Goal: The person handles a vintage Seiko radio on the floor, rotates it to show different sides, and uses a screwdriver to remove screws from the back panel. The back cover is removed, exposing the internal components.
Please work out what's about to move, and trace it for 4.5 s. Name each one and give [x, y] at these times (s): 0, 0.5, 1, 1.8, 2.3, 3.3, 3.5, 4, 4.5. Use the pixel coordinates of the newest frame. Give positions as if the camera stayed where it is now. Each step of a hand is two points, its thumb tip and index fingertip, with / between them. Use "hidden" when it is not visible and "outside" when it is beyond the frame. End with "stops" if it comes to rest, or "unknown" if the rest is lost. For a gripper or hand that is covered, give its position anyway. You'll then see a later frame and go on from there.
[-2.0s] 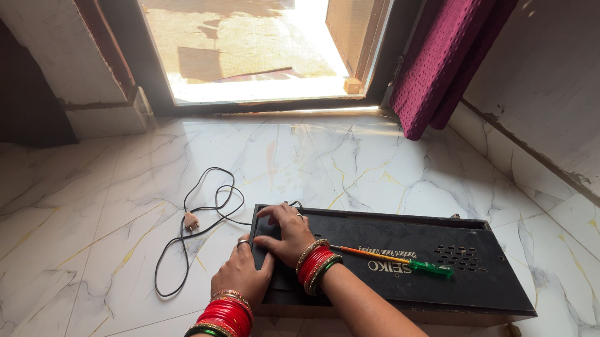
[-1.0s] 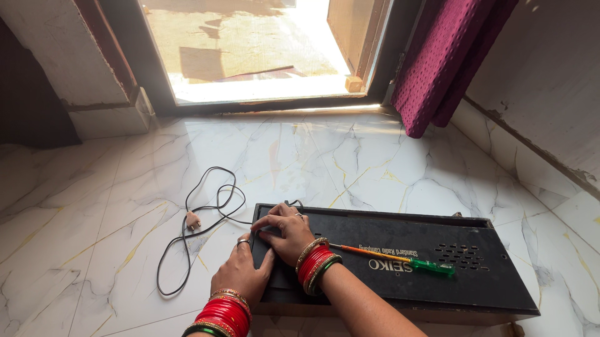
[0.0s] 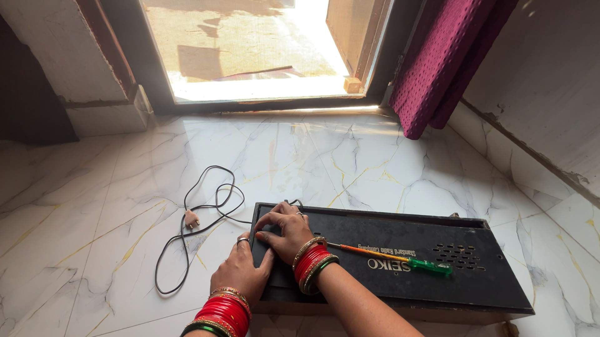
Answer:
left hand: [272, 251]/[244, 236] [274, 251]/[245, 236] [267, 248]/[251, 219] [258, 229]/[251, 229] [254, 219]/[244, 238] [258, 222]/[247, 241] [238, 217]/[234, 244] [219, 240]/[214, 241] [179, 262]/[174, 269]
right hand: [256, 238]/[259, 231] [257, 237]/[261, 231] [267, 238]/[275, 204] [270, 249]/[273, 215] [267, 250]/[272, 215] [268, 253]/[268, 229] stops

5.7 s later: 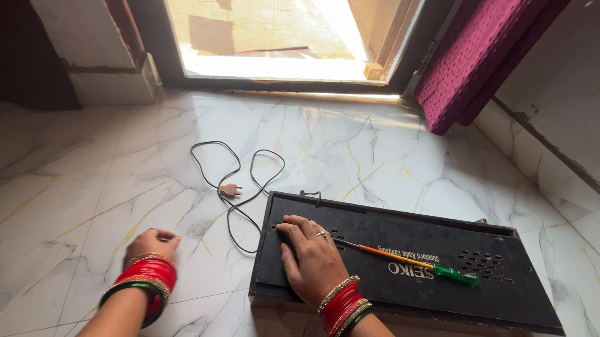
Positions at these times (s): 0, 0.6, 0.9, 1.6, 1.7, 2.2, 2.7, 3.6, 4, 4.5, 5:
perforated radio back panel: [397, 261] [397, 261] [397, 261] [397, 261] [397, 261] [397, 261] [394, 267] [390, 264] [391, 259] [407, 250] [380, 195]
green-handled screwdriver: [408, 260] [408, 260] [408, 260] [408, 260] [402, 267] [445, 254] [428, 266] [426, 268] [435, 278] [439, 277] [491, 237]
left hand: [178, 238]/[172, 241] [185, 212]/[178, 218] [300, 217]/[291, 214] [321, 252]/[299, 212] [319, 253]/[298, 212] [334, 278]/[304, 219] [344, 311]/[329, 238] [340, 292]/[324, 238] [333, 284]/[328, 241] [342, 268]/[362, 236] [307, 191]/[309, 180]
right hand: [284, 248]/[282, 228] [283, 251]/[282, 231] [280, 255]/[285, 230] [392, 263]/[398, 242] [405, 268]/[408, 254] [441, 259]/[444, 261] [413, 314]/[423, 254] [416, 309]/[425, 257] [422, 301]/[446, 276] [442, 266]/[446, 264] [473, 238]/[503, 214]

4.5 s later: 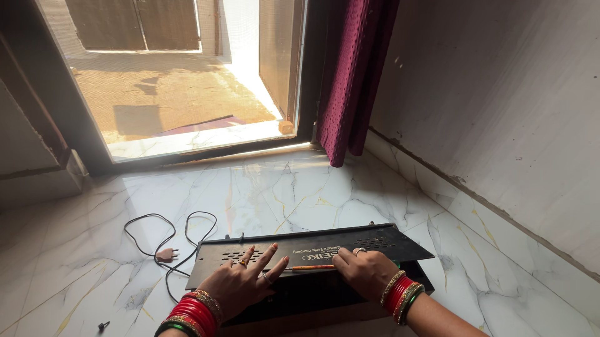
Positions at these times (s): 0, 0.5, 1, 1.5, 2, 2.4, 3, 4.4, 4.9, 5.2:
perforated radio back panel: [305, 254] [269, 217] [163, 183] [91, 267] [115, 280] [116, 280] [128, 269] stops
green-handled screwdriver: [332, 267] [334, 226] [320, 245] [308, 249] [300, 248] [296, 248] [297, 246] [399, 241] [431, 253] [431, 254]
left hand: [272, 288]/[282, 257] [227, 231]/[228, 223] [135, 238]/[124, 234] [85, 306]/[81, 311] [92, 313]/[91, 330] [116, 314]/[91, 330] [119, 325]/[81, 335] [247, 290]/[230, 256] [244, 293]/[227, 260] [243, 291]/[228, 261]
right hand: [342, 262]/[344, 260] [346, 232]/[355, 210] [336, 252]/[340, 249] [338, 259]/[338, 254] [338, 259]/[341, 254] [341, 260]/[344, 256] [342, 260]/[345, 258] [424, 258]/[430, 256] [447, 277]/[453, 276] [441, 279]/[447, 280]

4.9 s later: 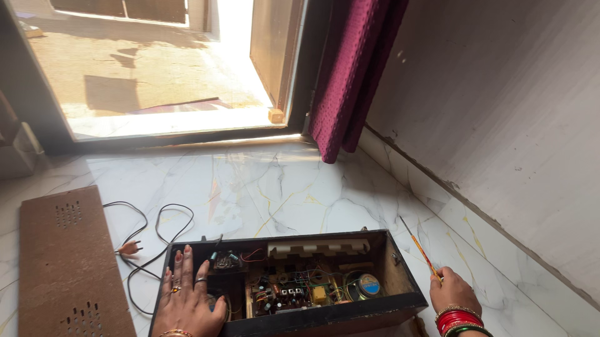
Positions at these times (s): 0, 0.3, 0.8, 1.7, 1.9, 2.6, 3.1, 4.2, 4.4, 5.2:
green-handled screwdriver: [431, 266] [430, 264] [429, 277] [426, 302] [426, 302] [426, 302] [426, 302] [426, 302] hidden hidden
left hand: [220, 297]/[202, 260] [218, 296]/[203, 260] [220, 296]/[205, 261] [220, 297]/[204, 268] [220, 296]/[204, 267] [231, 304]/[209, 277] [211, 304]/[191, 267] [176, 309]/[156, 264] stops
right hand: [435, 279]/[441, 278] [428, 280]/[433, 281] [423, 288]/[423, 287] [418, 267]/[425, 266] [412, 259]/[417, 259] [282, 289]/[286, 274] [283, 291]/[286, 295] [276, 290]/[279, 286] [250, 267]/[259, 251] [216, 271]/[174, 261]

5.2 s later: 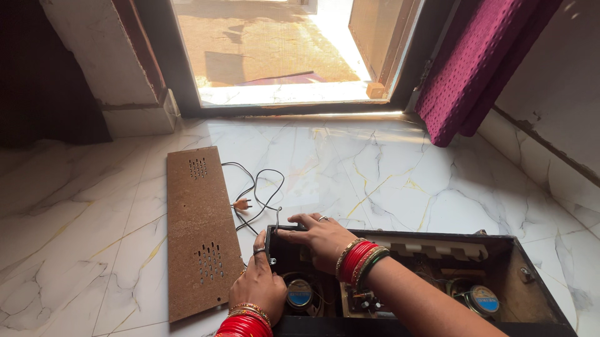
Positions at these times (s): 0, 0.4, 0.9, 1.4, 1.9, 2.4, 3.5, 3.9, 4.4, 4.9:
black Seiko radio cabinet: [403, 284] [403, 284] [403, 284] [403, 284] [403, 284] [400, 278] [415, 331] [411, 327] [419, 328] outside
left hand: [272, 278]/[257, 231] [271, 278]/[257, 231] [271, 278]/[258, 232] [268, 281]/[256, 237] [268, 283]/[259, 247] [271, 263]/[265, 245] [255, 294]/[247, 273] [257, 304]/[240, 272] [258, 304]/[247, 257] [265, 282]/[248, 235]
right hand: [313, 253]/[275, 234] [323, 242]/[311, 216] [365, 218]/[371, 222] [362, 241]/[368, 240] [428, 252]/[419, 237] [438, 242]/[420, 229] [472, 293]/[440, 245] [475, 307]/[443, 252] [478, 308]/[442, 244] [479, 305]/[441, 246]

